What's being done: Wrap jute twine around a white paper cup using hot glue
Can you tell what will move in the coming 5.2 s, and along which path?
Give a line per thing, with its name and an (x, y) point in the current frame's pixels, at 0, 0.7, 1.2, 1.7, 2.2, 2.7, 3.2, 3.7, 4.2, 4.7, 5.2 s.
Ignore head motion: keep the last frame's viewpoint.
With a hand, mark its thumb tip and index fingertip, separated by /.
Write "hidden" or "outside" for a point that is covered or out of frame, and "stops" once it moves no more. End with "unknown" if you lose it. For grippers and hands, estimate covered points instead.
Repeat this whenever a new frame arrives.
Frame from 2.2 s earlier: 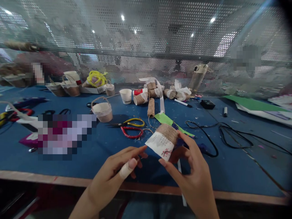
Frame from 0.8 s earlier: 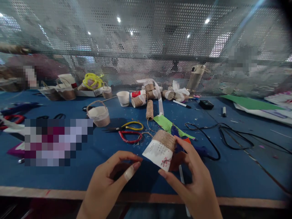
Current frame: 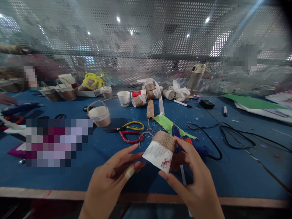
left hand: (138, 161)/(136, 147) (139, 166)/(142, 157) (140, 167)/(143, 171) (132, 160)/(140, 141) (139, 162)/(148, 156) (141, 164)/(148, 166) (135, 164)/(146, 157) (136, 161)/(144, 148) (132, 164)/(142, 147) (135, 163)/(144, 150) (132, 161)/(144, 151)

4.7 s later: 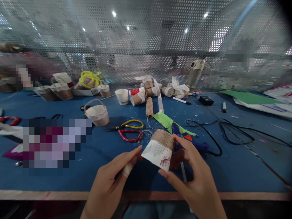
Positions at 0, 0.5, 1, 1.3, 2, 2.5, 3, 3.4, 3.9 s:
left hand: (134, 161)/(143, 148) (132, 160)/(143, 150) (131, 159)/(141, 146) (133, 159)/(144, 149) (132, 159)/(143, 145) (133, 163)/(141, 161) (131, 161)/(141, 155) (132, 162)/(138, 159) (123, 159)/(133, 166)

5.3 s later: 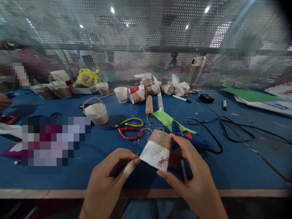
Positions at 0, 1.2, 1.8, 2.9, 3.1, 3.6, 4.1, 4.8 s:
left hand: (136, 159)/(138, 161) (137, 159)/(138, 161) (134, 157)/(132, 160) (133, 158)/(132, 165) (131, 157)/(130, 159) (132, 156)/(132, 155) (136, 157)/(136, 155) (135, 155)/(136, 155)

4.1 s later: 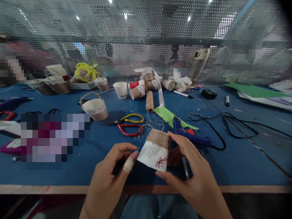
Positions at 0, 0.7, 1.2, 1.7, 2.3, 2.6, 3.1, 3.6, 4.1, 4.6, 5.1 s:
left hand: (136, 153)/(136, 151) (135, 152)/(137, 151) (137, 156)/(138, 153) (137, 157)/(138, 155) (138, 156)/(140, 155) stops

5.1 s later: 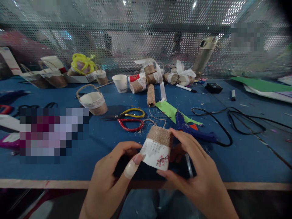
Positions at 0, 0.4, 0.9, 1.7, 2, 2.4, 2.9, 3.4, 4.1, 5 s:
left hand: (138, 153)/(142, 151) (137, 152)/(141, 150) (140, 154)/(142, 151) (143, 155)/(143, 151) stops
right hand: (161, 163)/(168, 132) (160, 163)/(168, 131) (162, 163)/(169, 131) (161, 164)/(168, 132) (161, 164)/(168, 132) (161, 163)/(167, 132) (161, 164)/(168, 132) (161, 165)/(169, 132) (158, 169)/(168, 135) (161, 167)/(168, 133)

